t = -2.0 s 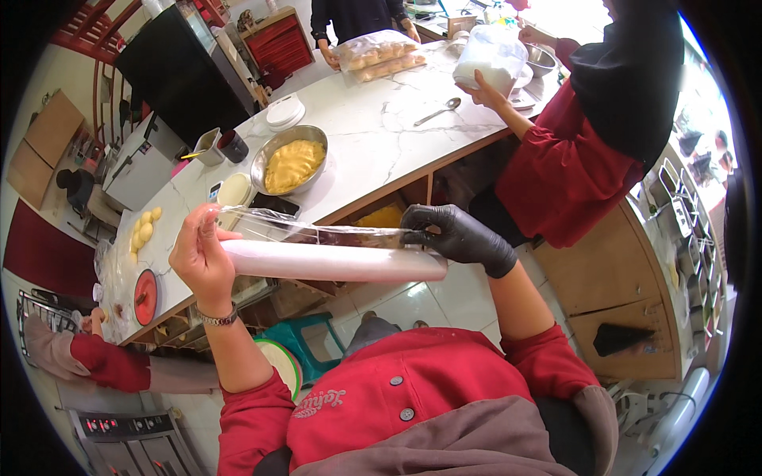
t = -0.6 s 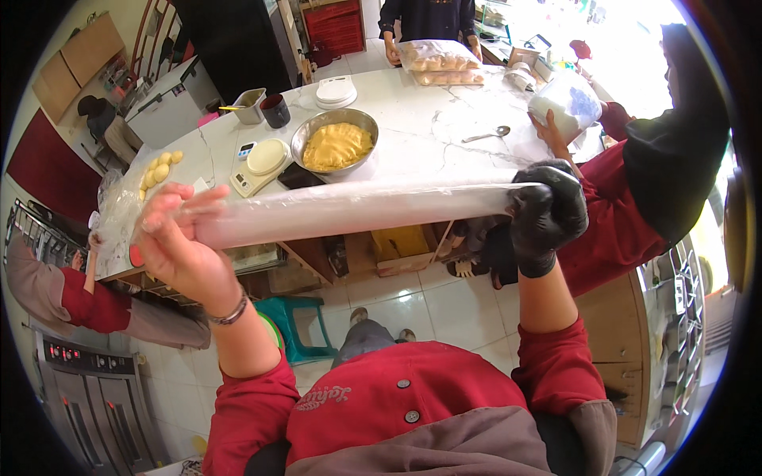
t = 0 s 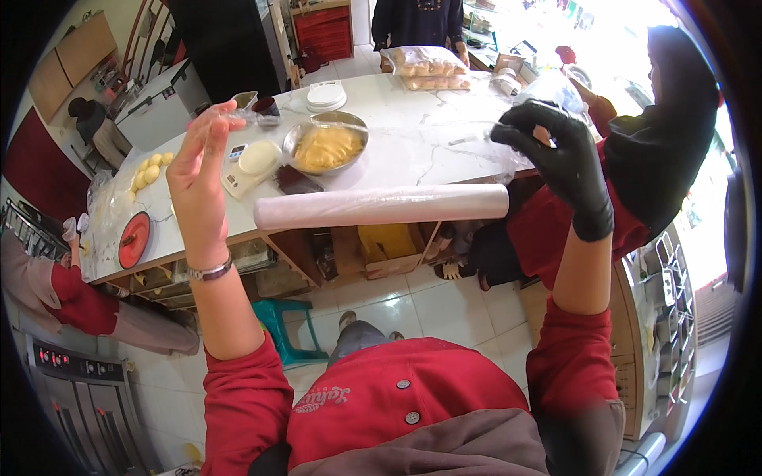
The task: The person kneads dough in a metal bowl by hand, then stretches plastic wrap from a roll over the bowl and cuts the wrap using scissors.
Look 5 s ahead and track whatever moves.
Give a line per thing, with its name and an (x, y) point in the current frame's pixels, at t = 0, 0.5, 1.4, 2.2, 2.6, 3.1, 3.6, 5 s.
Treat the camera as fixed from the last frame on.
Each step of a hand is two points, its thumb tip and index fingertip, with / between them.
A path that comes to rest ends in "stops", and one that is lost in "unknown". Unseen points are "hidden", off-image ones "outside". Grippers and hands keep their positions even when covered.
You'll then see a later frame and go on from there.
roll of plastic wrap: (381, 206) (377, 197) (390, 220) (303, 74) (196, 84) (270, 117) (314, 170) (333, 203)
metal bowl of dough: (326, 144) (326, 144) (326, 144) (326, 144) (326, 144) (326, 144) (326, 144) (340, 185)
left hand: (225, 125)/(238, 119) (249, 113)/(248, 96) (255, 107)/(265, 88) (190, 86)/(200, 72) (145, 95)/(141, 76) (96, 156)/(110, 136) (199, 119)/(205, 129) (296, 160)/(296, 162)
right hand: (501, 143)/(504, 127) (492, 122)/(486, 116) (553, 127)/(544, 118) (529, 67)/(525, 52) (509, 61)/(508, 54) (504, 56)/(496, 40) (447, 84)/(447, 78) (387, 163)/(379, 164)

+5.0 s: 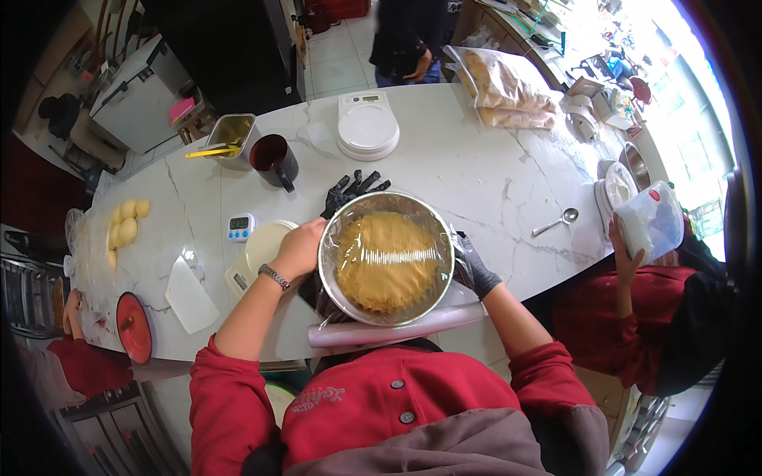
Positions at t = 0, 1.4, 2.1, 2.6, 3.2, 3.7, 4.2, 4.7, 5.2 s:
metal bowl of dough: (386, 259) (378, 249) (390, 255) (369, 251) (388, 251) stops
blue-handled scissors: hidden hidden hidden hidden (595, 445) (598, 440) (593, 444) (563, 434) (442, 437)
left hand: (330, 241)/(330, 240) (318, 262)/(319, 260) (325, 184)/(363, 201) (301, 181)/(323, 187) (495, 331)/(488, 305) (501, 403)/(501, 386) (506, 408)/(504, 388) (497, 408)/(484, 406) (429, 417)/(431, 404)
right hand: (449, 234)/(438, 234) (433, 249)/(434, 246) (425, 181)/(397, 196) (437, 208)/(411, 196) (491, 408)/(487, 410) (585, 431)/(582, 430) (584, 433)/(580, 433) (540, 429)/(537, 428) (437, 427)/(432, 417)

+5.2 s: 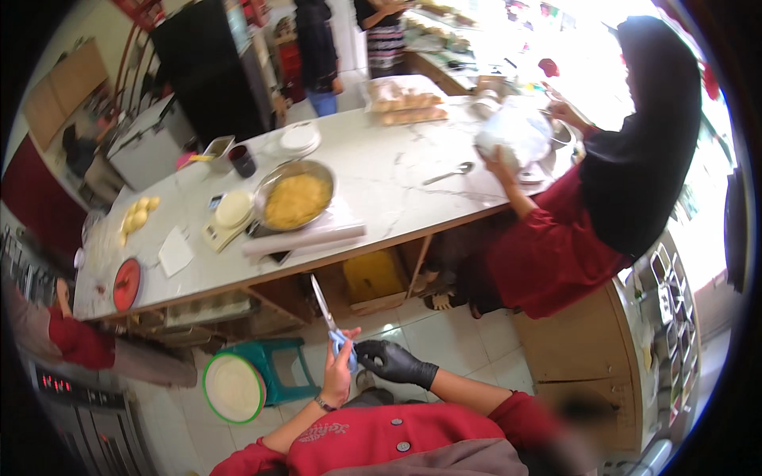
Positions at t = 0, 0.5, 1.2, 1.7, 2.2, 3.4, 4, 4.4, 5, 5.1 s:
roll of plastic wrap: (304, 239) (304, 239) (305, 255) (308, 265) (319, 269) (331, 189) (389, 176) stops
metal bowl of dough: (294, 196) (294, 196) (294, 196) (294, 196) (294, 196) (294, 196) (304, 214) (312, 215) stops
blue-handled scissors: (332, 325) (349, 254) (403, 217) (372, 242) (320, 251) (377, 190) stops
left hand: (345, 342)/(349, 332) (306, 281)/(314, 271) (308, 255)/(307, 248) (312, 257)/(315, 260) (329, 266)/(325, 264) (316, 249)/(304, 232) (252, 216)/(265, 222) (261, 219)/(268, 221) (273, 187)/(278, 183) (270, 189)/(276, 185)
right hand: (360, 364)/(353, 352) (349, 295)/(352, 291) (434, 240)/(436, 235) (407, 255)/(405, 253) (347, 260)/(352, 256) (351, 244)/(363, 207) (354, 192)/(347, 205) (351, 206)/(353, 206) (346, 171)/(339, 169) (351, 175)/(340, 171)

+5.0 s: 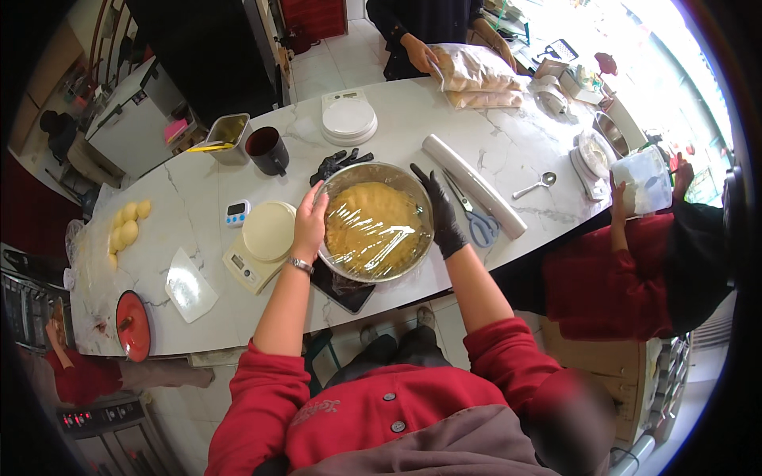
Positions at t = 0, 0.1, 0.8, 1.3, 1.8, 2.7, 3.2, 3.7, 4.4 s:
roll of plastic wrap: (475, 184) (475, 184) (475, 184) (475, 184) (475, 184) (475, 184) (475, 184) (484, 165) (478, 210)
metal bowl of dough: (373, 223) (375, 221) (384, 214) stops
left hand: (324, 194)/(326, 183) (319, 195)/(323, 185) (319, 181)/(322, 176) (336, 218)/(326, 216) (329, 189)/(329, 179) (383, 207)/(358, 177) (433, 236)/(444, 210) (443, 258)/(453, 225) (327, 195)/(317, 183)
right hand: (429, 177)/(412, 168) (438, 185)/(417, 173) (474, 180)/(455, 169) (461, 217)/(432, 217) (454, 193)/(454, 207) (447, 217)/(446, 209) (476, 232)/(476, 214) (491, 196)/(506, 184) (480, 250)/(485, 238)

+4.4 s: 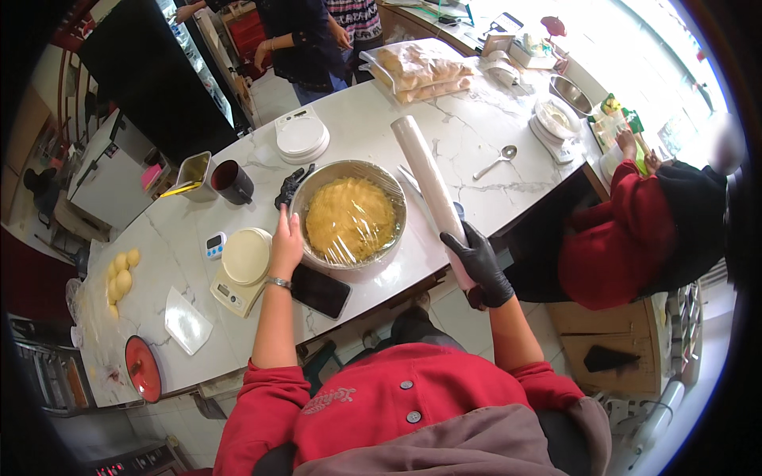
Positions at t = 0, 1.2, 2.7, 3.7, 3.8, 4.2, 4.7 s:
roll of plastic wrap: (436, 200) (426, 228) (435, 353) (384, 364) (368, 360) (335, 349) (328, 339)
left hand: (293, 214)/(283, 205) (370, 260)/(367, 263) (389, 320)/(385, 323) (318, 327)/(318, 334) (292, 324)/(295, 332) (245, 311)/(250, 318) (221, 297)/(228, 302)
right hand: (445, 237)/(451, 224) (454, 276)/(448, 252) (404, 332)/(399, 322) (396, 361)/(368, 342) (397, 361)/(374, 342) (367, 338)/(365, 328) (391, 320)/(387, 311)

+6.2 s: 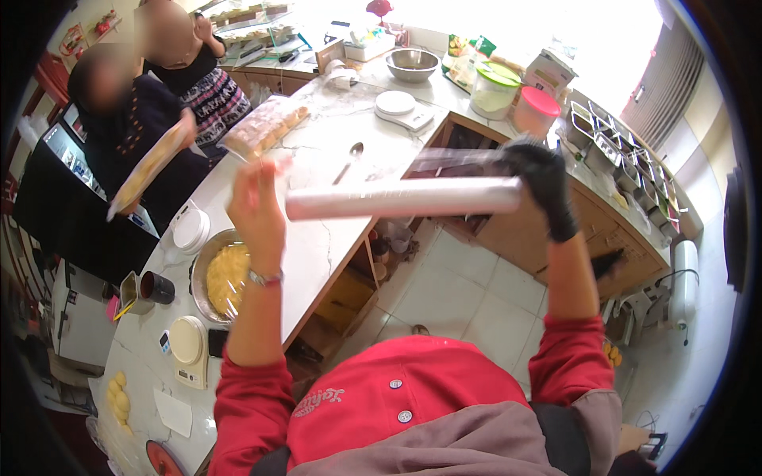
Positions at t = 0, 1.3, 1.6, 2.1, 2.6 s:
roll of plastic wrap: (402, 199) (491, 246) (515, 222) (472, 263) (554, 181)
left hand: (265, 158)/(273, 162) (438, 209)/(431, 202) (448, 137)/(448, 137) (429, 211)/(423, 213) (479, 85)/(478, 86)
right hand: (513, 158)/(507, 148) (546, 234)/(548, 232) (598, 194)/(603, 190) (533, 232)/(533, 229) (653, 182)/(655, 171)

